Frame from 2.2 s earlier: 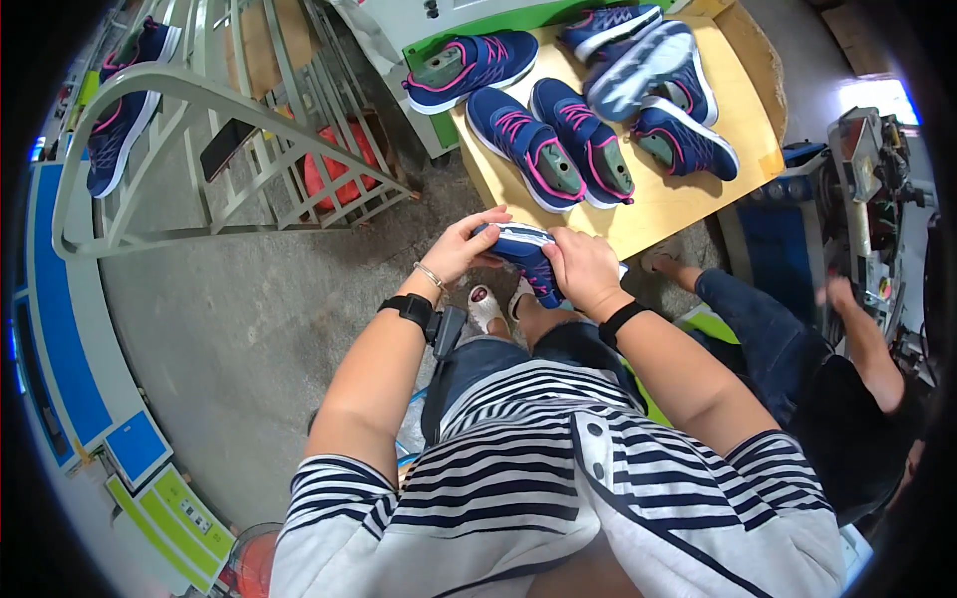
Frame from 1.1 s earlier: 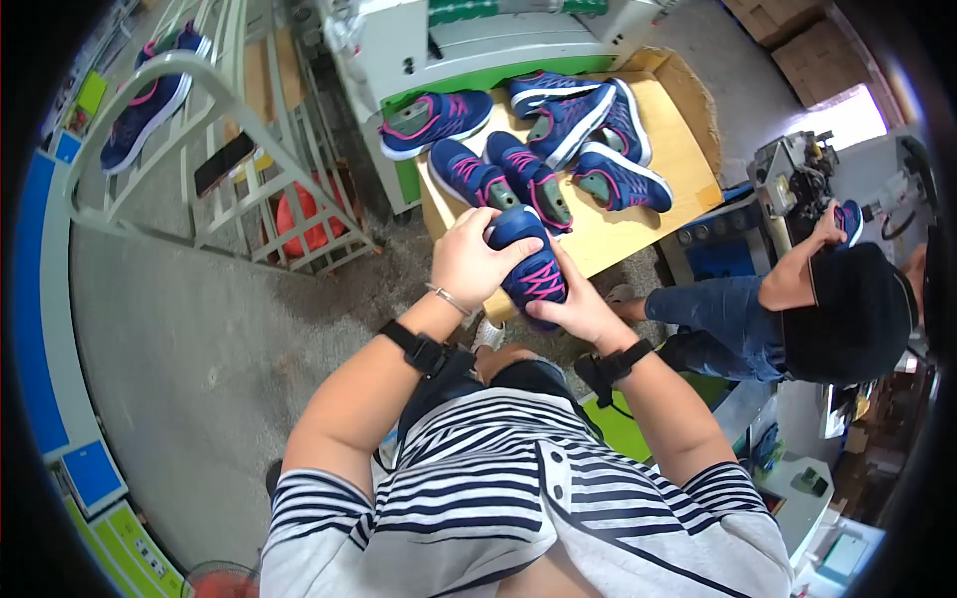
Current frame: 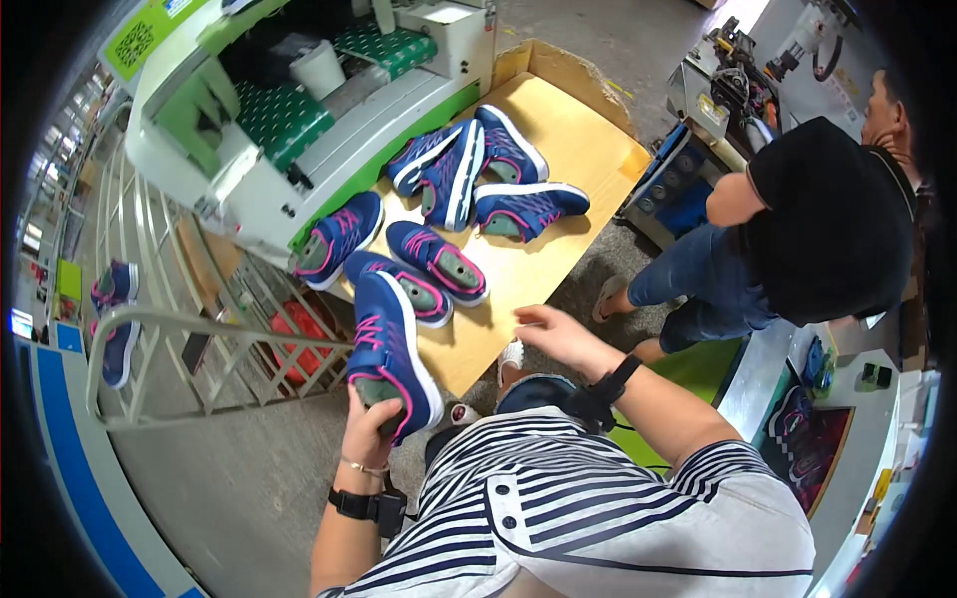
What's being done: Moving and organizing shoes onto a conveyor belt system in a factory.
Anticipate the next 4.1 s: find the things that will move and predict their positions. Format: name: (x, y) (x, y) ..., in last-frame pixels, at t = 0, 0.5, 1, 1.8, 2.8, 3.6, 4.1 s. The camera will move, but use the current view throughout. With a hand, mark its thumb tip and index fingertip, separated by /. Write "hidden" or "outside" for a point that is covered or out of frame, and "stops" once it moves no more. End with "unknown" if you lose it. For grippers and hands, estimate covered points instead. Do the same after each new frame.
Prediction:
navy sneaker with pink laces: (392, 356) (374, 258) (305, 121) hidden hidden hidden hidden
navy sneaker with pink laces: (407, 289) (407, 289) (407, 289) (407, 289) (392, 286) (330, 275) (253, 107)
navy sneaker with pink laces: (438, 262) (424, 247) (393, 64) hidden hidden hidden hidden
navy sneaker with pink laces: hidden (528, 85) (528, 85) (528, 85) (543, 127) (407, 251) (359, 25)
left hand: (395, 403)/(377, 358) (382, 286)/(357, 264) (301, 134)/(287, 125) (351, 146)/(344, 128) (438, 278)/(432, 264) (302, 273)/(350, 252) (235, 103)/(250, 93)
right hand: (515, 334)/(512, 316) (448, 291)/(445, 235) (411, 63)/(420, 35) (555, 116)/(558, 84) (556, 132)/(554, 133) (440, 249)/(424, 232) (370, 16)/outside

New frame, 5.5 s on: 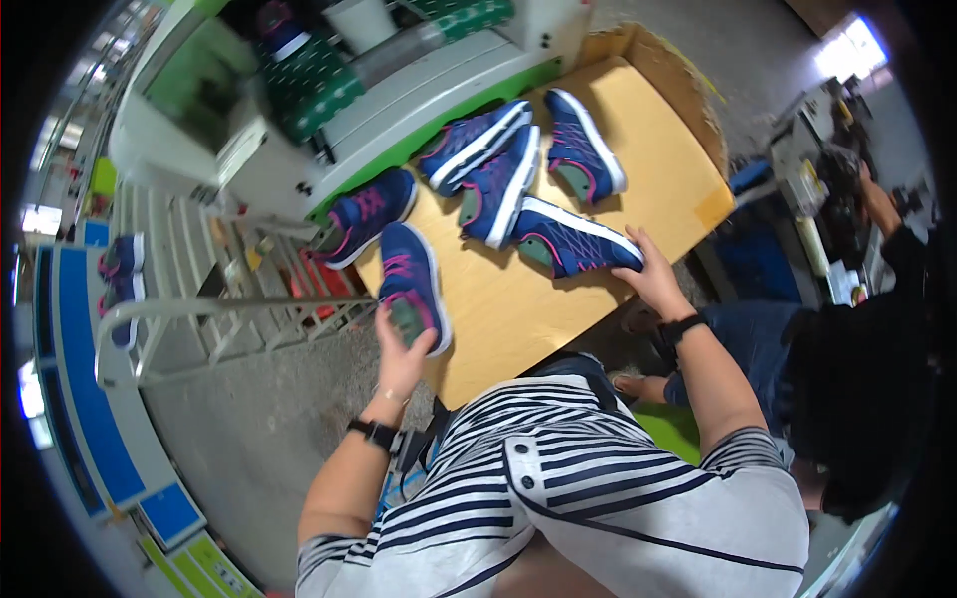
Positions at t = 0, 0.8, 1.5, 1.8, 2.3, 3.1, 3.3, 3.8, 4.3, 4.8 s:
navy sneaker with pink laces: (363, 217) (363, 217) (363, 217) (363, 217) (363, 217) (363, 217) (363, 217) (363, 217) (369, 219) (390, 253)
navy sneaker with pink laces: (576, 242) (339, 295) (284, 57) (289, 20) (289, 20) (289, 20) (289, 20) (289, 20) (289, 20) hidden
navy sneaker with pink laces: (583, 145) (583, 145) (583, 145) (583, 145) (561, 151) (524, 154) (350, 82) (292, 45) stops
navy sneaker with pink laces: (411, 287) (441, 281) outside outside outside outside outside hidden hidden hidden
navy sneaker with pink laces: hidden (655, 134) (655, 134) (655, 134) (644, 146) (617, 168) (540, 43) outside stops
navy sneaker with pink laces: hidden hidden hidden hidden hidden hidden hidden (733, 208) (733, 208) (561, 261)
left hand: (428, 336)/(386, 307) (372, 359)/(321, 310) (301, 51)/(263, 50) (336, 136)/(316, 94) (555, 185)/(529, 200) (480, 167)/(484, 132) (343, 116)/(321, 69) (315, 107)/(272, 97) (359, 255)/(320, 222) (397, 223)/(373, 213)
right hand: (617, 270)/(630, 235) (451, 324)/(449, 266) outside (462, 85)/(471, 35) (627, 179)/(667, 153) (624, 200)/(630, 184) (565, 81)/(573, 61) (431, 30)/outside (500, 299)/(493, 277) (550, 261)/(568, 245)

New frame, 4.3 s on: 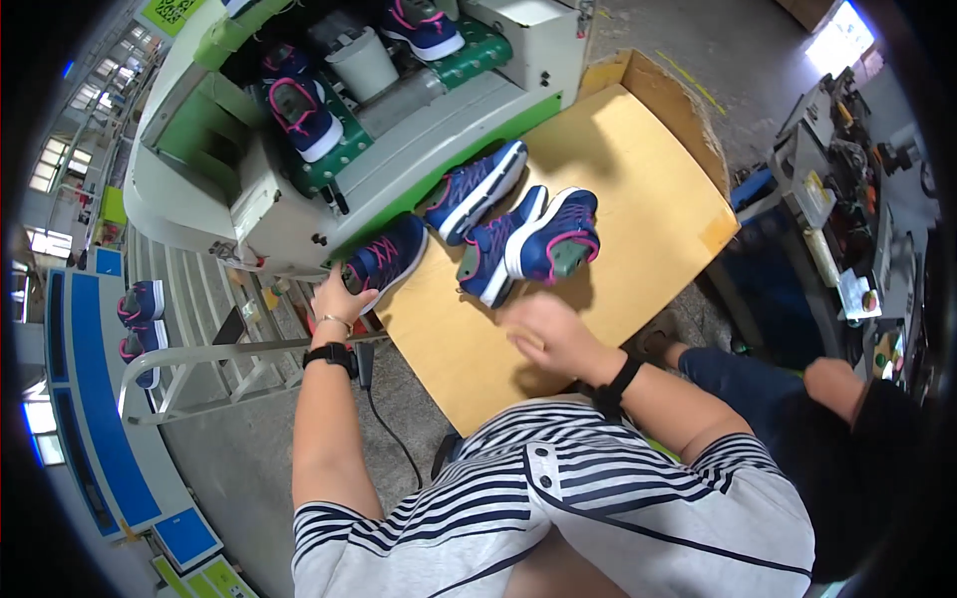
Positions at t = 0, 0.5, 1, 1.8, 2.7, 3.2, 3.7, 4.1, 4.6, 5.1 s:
navy sneaker with pink laces: (383, 259) (405, 296) (396, 296) stops
navy sneaker with pink laces: (474, 190) (474, 190) (474, 190) (486, 196) (323, 165) (295, 110) stops
navy sneaker with pink laces: (495, 250) (495, 250) (543, 256) (544, 313) (544, 313) (544, 313) (544, 313) (537, 305) (540, 303) (543, 300)
navy sneaker with pink laces: (553, 236) (569, 297) (588, 279) (602, 289) (511, 117) (353, 5) stops
navy sneaker with pink laces: hidden hidden hidden hidden (492, 141) (492, 141) (485, 276) (458, 325) (461, 324) (330, 168)
left hand: (374, 295)/(335, 264) (411, 268)/(388, 259) (544, 289)/(492, 246) (462, 212)/(439, 221) (316, 200)/(315, 183) (312, 166)/(273, 145) (410, 300)/(411, 261) (483, 365)/(439, 320) (473, 346)/(436, 304) (356, 170)/(293, 149)
right hand: (514, 341)/(506, 320) (561, 298)/(578, 278) (563, 300)/(606, 259) (599, 329)/(623, 290) (565, 156)/(585, 116) (488, 95)/(503, 46) (550, 280)/(524, 221) (534, 361)/(561, 292) (546, 351)/(563, 288) (552, 337)/(571, 278)

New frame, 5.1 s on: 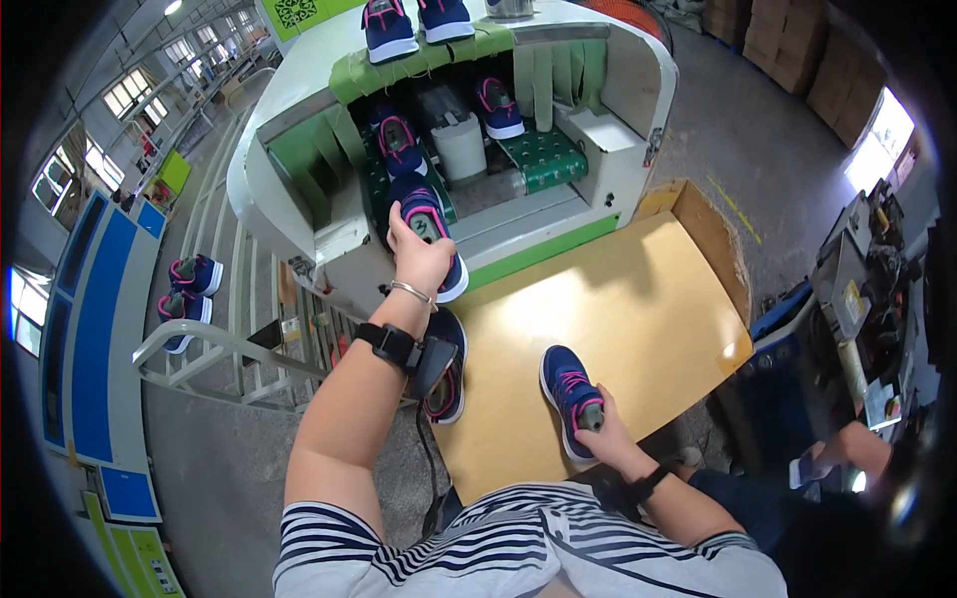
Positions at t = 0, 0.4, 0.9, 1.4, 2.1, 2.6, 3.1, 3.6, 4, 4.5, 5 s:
navy sneaker with pink laces: (444, 369) (444, 369) (444, 369) (438, 368) (478, 382) stops
navy sneaker with pink laces: (573, 399) (567, 205) (532, 134) (532, 134) (532, 134) hidden hidden hidden hidden hidden hidden
navy sneaker with pink laces: (426, 232) (419, 224) (411, 207) (409, 189) (409, 189) hidden hidden hidden hidden hidden hidden
navy sneaker with pink laces: hidden (711, 301) (711, 301) (587, 330) (524, 379) stops
left hand: (447, 242)/(395, 203) (432, 227)/(384, 190) (422, 194)/(379, 172) (433, 373)/(391, 342) (449, 452)/(444, 388) (469, 426)/(465, 363) (479, 429)/(474, 365) unknown
right hand: (573, 433)/(601, 384) (588, 235)/(617, 191) (562, 173)/(585, 148) (582, 326)/(611, 304) (527, 443)/(534, 416) (491, 588)/(494, 589) outside unknown

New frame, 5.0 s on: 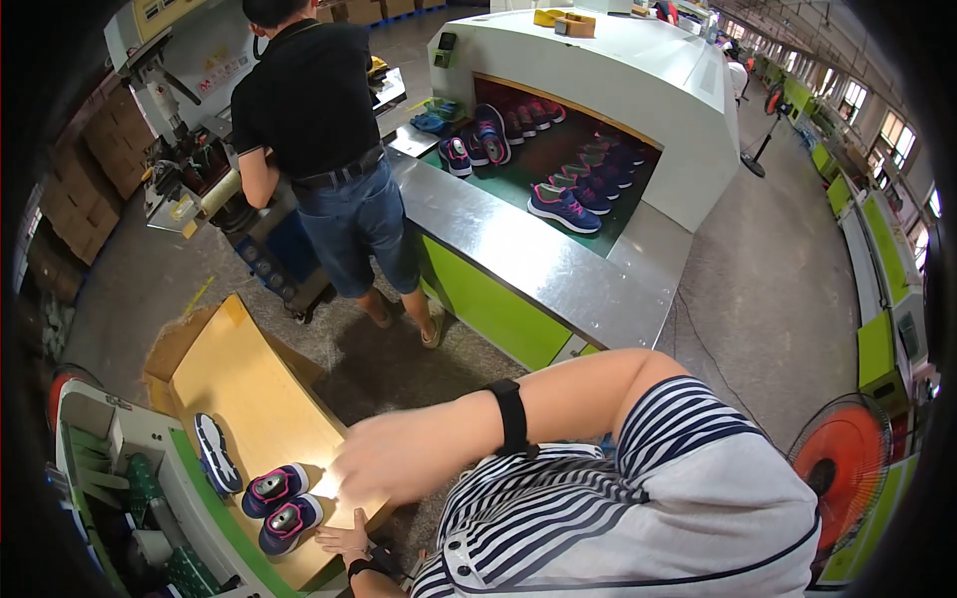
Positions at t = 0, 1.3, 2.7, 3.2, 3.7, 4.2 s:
navy sneaker with pink laces: (564, 209) (564, 209) (470, 225) (415, 437) (415, 432) (416, 426)
left hand: (357, 513)/(314, 533) (358, 520)/(313, 539) (459, 418)/(431, 433) (385, 448)/(391, 443) (384, 447)/(391, 445) (380, 451)/(384, 438)
right hand: (395, 503)/(369, 497) (553, 392)/(551, 389) (465, 227)/(454, 210) (432, 400)/(400, 399) (447, 412)/(426, 399) (446, 406)/(401, 407)

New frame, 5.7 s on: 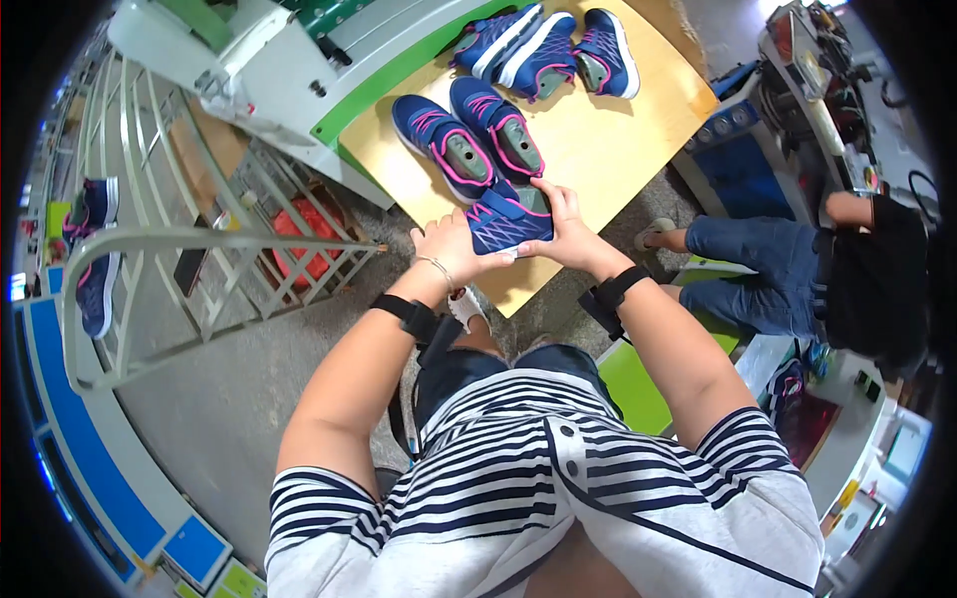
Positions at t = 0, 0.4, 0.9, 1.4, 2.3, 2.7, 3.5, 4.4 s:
navy sneaker with pink laces: (496, 129) (496, 129) (496, 129) (496, 129) (496, 129) (496, 129) outside hidden
navy sneaker with pink laces: (507, 221) (520, 217) (518, 221) (518, 261) (498, 254) (474, 226) outside outside
left hand: (513, 261)/(462, 224) (515, 256)/(473, 209) (501, 261)/(460, 213) (476, 273)/(470, 219) (459, 223)/(463, 214) (432, 238)/(376, 181) outside (451, 201)/(451, 184)
right hand: (523, 254)/(537, 179) (534, 253)/(549, 201) (549, 237)/(548, 216) (573, 241)/(543, 234) (533, 250)/(530, 239) (527, 220)/(502, 225) outside (670, 126)/(694, 121)

